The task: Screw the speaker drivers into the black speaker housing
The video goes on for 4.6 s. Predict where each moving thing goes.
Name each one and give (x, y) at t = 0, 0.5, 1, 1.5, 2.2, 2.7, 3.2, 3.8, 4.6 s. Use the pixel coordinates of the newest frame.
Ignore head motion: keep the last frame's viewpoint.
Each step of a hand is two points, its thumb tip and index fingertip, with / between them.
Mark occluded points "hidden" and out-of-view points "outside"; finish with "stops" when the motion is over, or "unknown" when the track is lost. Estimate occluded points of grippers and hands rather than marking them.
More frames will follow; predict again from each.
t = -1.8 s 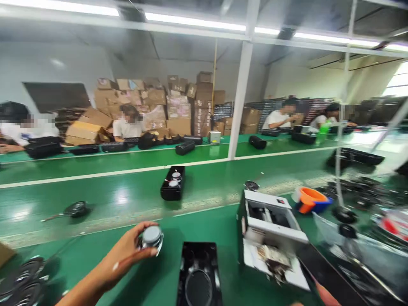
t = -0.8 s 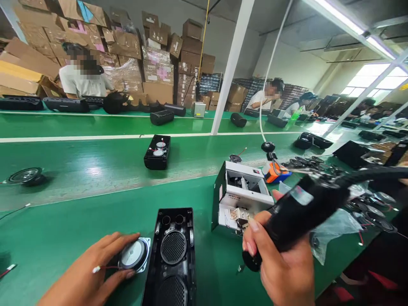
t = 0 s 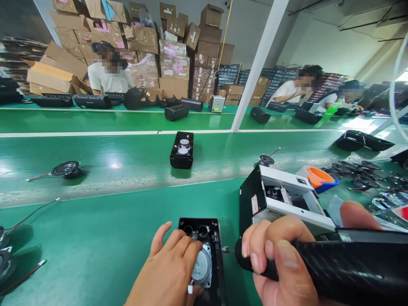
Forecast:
silver-backed speaker driver with red wire: (200, 265) (199, 262) (201, 260) (205, 259) (203, 259) (202, 264) (202, 263) (203, 263) (206, 268)
black electric screwdriver: (328, 265) (297, 240) (306, 236) (305, 223) hidden (389, 245) outside (292, 299) (294, 276)
left hand: (184, 285)/(204, 254) (180, 278)/(201, 248) (184, 272)/(202, 248) (187, 267)/(204, 244) (190, 262)/(203, 241) (186, 270)/(203, 243) (184, 278)/(200, 258) (185, 275)/(199, 266) (198, 283)/(203, 253)
right hand: (281, 233)/(308, 212) (243, 222)/(285, 191) (231, 224)/(253, 202) (211, 228)/(234, 199) (350, 257)/(358, 276) (312, 238)/(353, 204) (265, 273)/(306, 249) (240, 265)/(275, 232) (219, 263)/(235, 237)

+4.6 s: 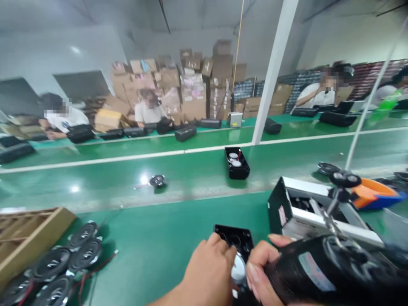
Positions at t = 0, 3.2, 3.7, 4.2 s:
silver-backed speaker driver with red wire: (238, 269) (236, 253) stops
silver-backed speaker driver with red wire: (157, 181) hidden outside outside
black electric screwdriver: (319, 272) hidden outside (336, 287)
right hand: (248, 257)/(261, 238) outside (360, 271)/(380, 245) (296, 264)/(321, 225)

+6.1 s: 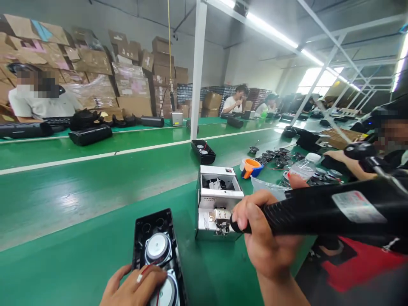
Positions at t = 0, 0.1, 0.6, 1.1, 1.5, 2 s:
black electric screwdriver: (319, 212) (289, 199) (260, 240) (226, 286) (216, 283) (212, 271)
right hand: (248, 203)/(283, 178) (236, 199)/(261, 175) unknown

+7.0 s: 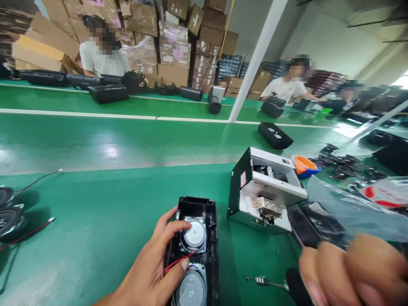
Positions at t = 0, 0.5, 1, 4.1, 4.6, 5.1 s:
silver-backed speaker driver with red wire: (191, 287) (191, 289) (191, 288) (194, 293) (196, 293) (194, 276)
black speaker housing: (194, 255) (194, 256) (194, 255) (196, 261) (198, 262) (194, 245)
black electric screwdriver: hidden hidden (268, 253) (286, 266) (313, 291) hidden
left hand: (182, 253)/(189, 229) (182, 260)/(190, 233) (181, 259)/(191, 232) (183, 251)/(193, 233) (184, 249)/(195, 234) (177, 239)/(184, 224)

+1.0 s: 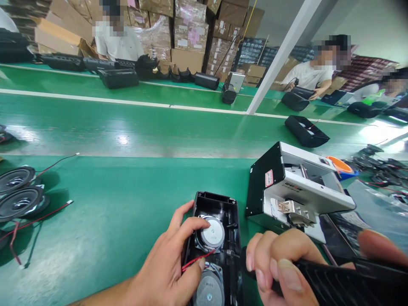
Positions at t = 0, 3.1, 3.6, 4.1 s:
silver-backed speaker driver with red wire: (209, 290) (213, 296) (215, 298) (211, 276)
silver-backed speaker driver with red wire: (212, 233) (214, 233) (216, 234) (211, 225)
black speaker housing: (212, 254) (215, 261) (217, 263) (210, 242)
black electric screwdriver: (331, 282) outside outside hidden
left hand: (197, 256)/(209, 229) (200, 249)/(211, 230) (202, 247)/(213, 231) (193, 234)/(199, 218)
right hand: (281, 249)/(278, 263) (276, 273)/(329, 239) (245, 273)/(270, 250) unknown

